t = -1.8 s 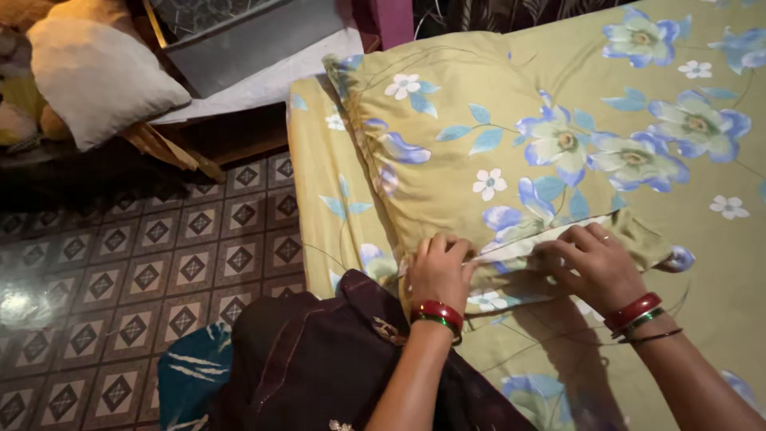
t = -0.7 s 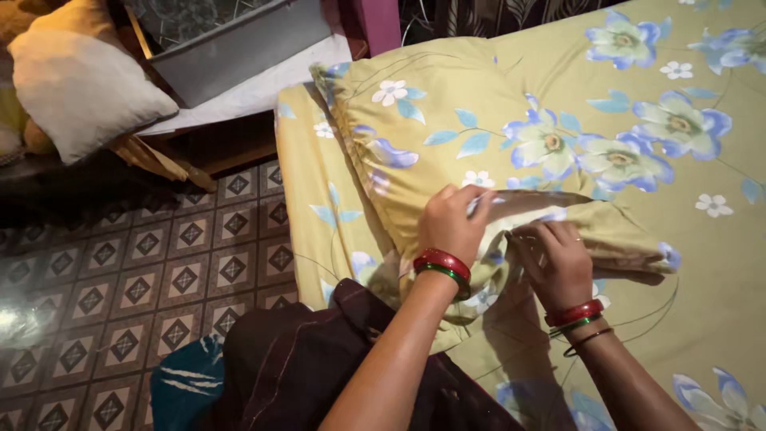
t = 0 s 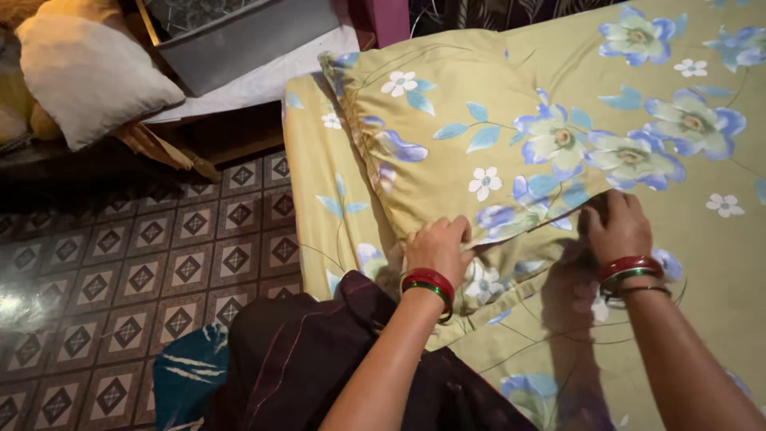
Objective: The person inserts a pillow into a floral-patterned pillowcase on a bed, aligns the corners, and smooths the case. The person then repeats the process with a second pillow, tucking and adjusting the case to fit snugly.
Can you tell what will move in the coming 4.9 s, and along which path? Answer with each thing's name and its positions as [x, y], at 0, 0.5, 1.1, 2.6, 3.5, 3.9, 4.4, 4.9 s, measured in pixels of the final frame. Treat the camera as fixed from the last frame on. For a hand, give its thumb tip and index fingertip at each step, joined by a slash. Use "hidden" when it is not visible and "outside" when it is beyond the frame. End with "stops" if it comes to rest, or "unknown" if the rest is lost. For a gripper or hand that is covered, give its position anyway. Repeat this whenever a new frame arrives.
pillow in yellow floral pillowcase: [479, 158] [476, 160] [474, 152] [468, 149] [467, 151] [466, 149] [468, 149] [470, 161]
left hand: [475, 255]/[464, 236] [454, 249]/[457, 240] [442, 249]/[442, 239] [397, 243]/[393, 240] [402, 251]/[399, 245] [425, 261]/[397, 237] [411, 261]/[396, 242] [431, 256]/[436, 249]
right hand: [590, 209]/[600, 201] [597, 193]/[606, 193] [597, 203]/[602, 191] [429, 255]/[429, 238] [424, 259]/[415, 241] [457, 230]/[459, 208] [476, 237]/[461, 228] [518, 221]/[506, 223]

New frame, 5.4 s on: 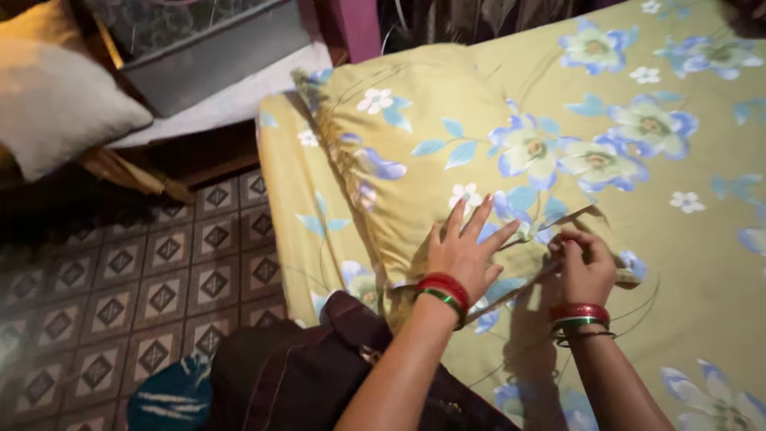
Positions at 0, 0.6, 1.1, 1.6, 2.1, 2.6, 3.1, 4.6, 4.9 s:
pillow in yellow floral pillowcase: [455, 170] [456, 171] [460, 171] [456, 168] [452, 164] [446, 164] [454, 164] [479, 156] [478, 167]
left hand: [496, 267]/[516, 223] [493, 283]/[509, 227] [492, 289]/[504, 232] [515, 314]/[515, 304] [493, 287]/[496, 283] [497, 292]/[496, 293] [507, 296]/[489, 288] [447, 252]/[444, 268] [444, 249]/[435, 257]
right hand: [571, 236]/[567, 228] [592, 205]/[591, 216] [585, 214]/[601, 217] [583, 233]/[604, 247] [610, 240]/[607, 238] [616, 248]/[644, 236] [564, 233]/[624, 226] [511, 224]/[529, 187] [537, 226]/[594, 211]

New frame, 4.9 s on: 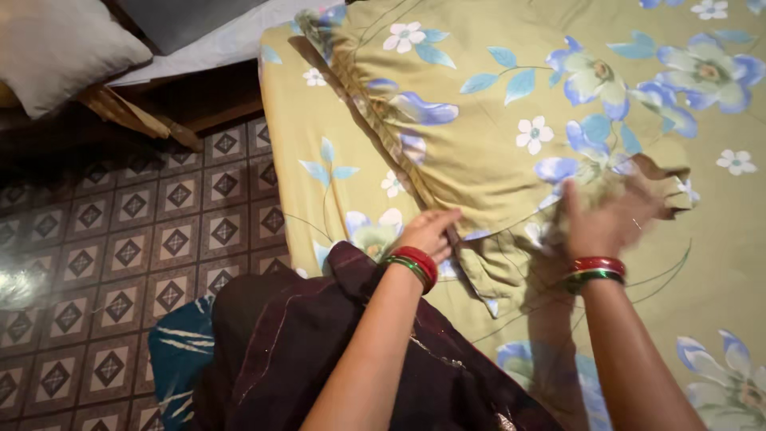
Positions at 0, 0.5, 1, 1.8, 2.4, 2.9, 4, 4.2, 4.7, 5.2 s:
pillow in yellow floral pillowcase: [500, 117] [492, 119] [535, 147] [512, 151] [505, 160] [522, 147] [557, 104] [554, 101] [553, 89] [543, 91]
left hand: [457, 211]/[448, 219] [459, 206]/[439, 228] [572, 252]/[557, 251] [478, 113]/[448, 70] [480, 168]/[448, 129] [537, 186]/[503, 140] [436, 130]/[406, 123] [398, 142]/[362, 158] [371, 151]/[378, 165] [407, 103]/[413, 113]
right hand: [564, 187]/[633, 169] [579, 177]/[588, 201] unknown

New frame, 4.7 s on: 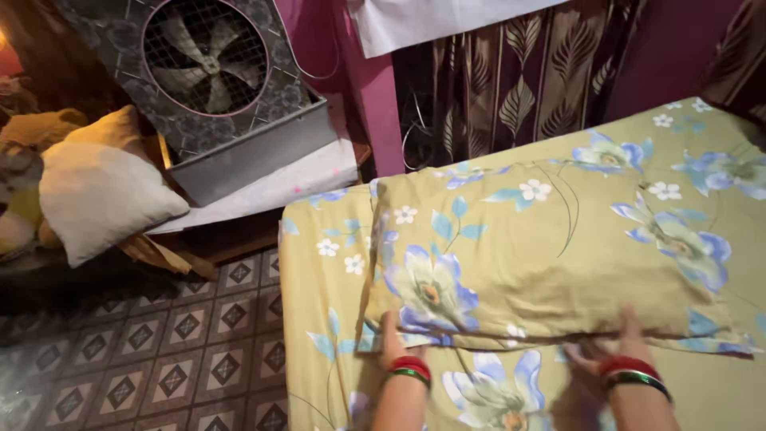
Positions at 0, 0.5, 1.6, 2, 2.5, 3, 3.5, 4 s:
pillow in yellow floral pillowcase: [545, 254] [534, 252] [666, 196] [666, 201] [667, 198] [672, 190] [630, 198] [630, 198]
left hand: [383, 311]/[389, 319] [417, 271]/[422, 275] [592, 257]/[580, 274] [610, 294]/[591, 303] [540, 318]/[526, 285] [453, 325]/[446, 277] [447, 326]/[438, 279] [387, 298]/[368, 266]
right hand: [631, 301]/[628, 316] [627, 235]/[616, 244] [737, 260]/outside [657, 246]/[708, 240] [645, 248]/[687, 248] [603, 276]/[620, 274] [492, 316]/[516, 290] [492, 313]/[514, 287]

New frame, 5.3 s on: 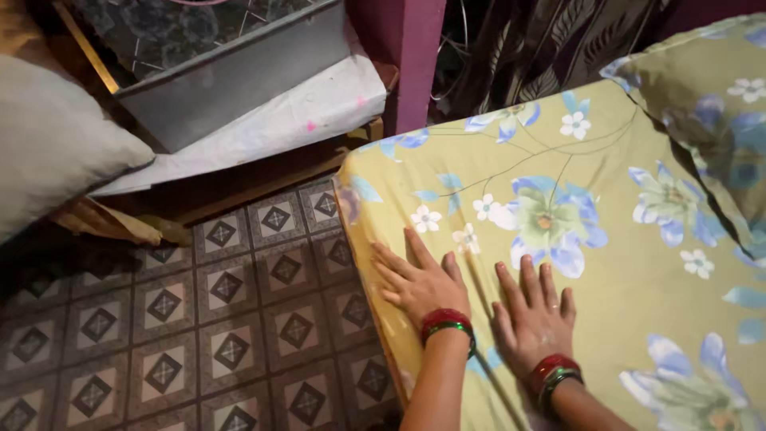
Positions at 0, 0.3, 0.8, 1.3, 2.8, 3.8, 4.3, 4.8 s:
plain white pillow: [54, 144] [54, 144] [54, 144] [54, 144] [54, 144] [54, 144] [40, 145] [50, 119]
left hand: [445, 254]/[399, 233] [412, 250]/[383, 268] [389, 247]/[388, 260] [403, 250]/[381, 225] outside [62, 130]/[88, 103] [47, 112]/[57, 113] [6, 63]/[20, 62]
right hand: [498, 309]/[503, 268] [496, 305]/[507, 266] [478, 289]/[502, 254] [491, 271]/[519, 243] [103, 60]/[146, 89] [95, 102]/[127, 106] [81, 107]/[106, 110] [33, 85]/[78, 79]

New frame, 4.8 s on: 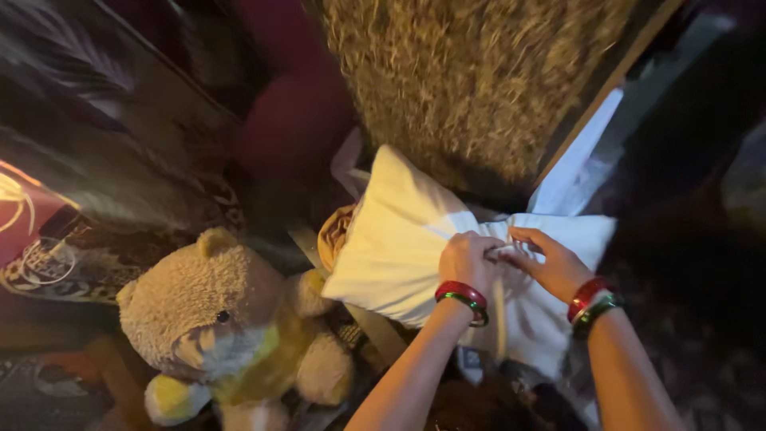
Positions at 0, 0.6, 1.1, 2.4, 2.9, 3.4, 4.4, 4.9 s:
plain white pillow: [461, 263] [762, 309] outside outside outside stops
left hand: [497, 250]/[503, 243] outside outside unknown
right hand: [508, 258]/[515, 230] outside outside unknown

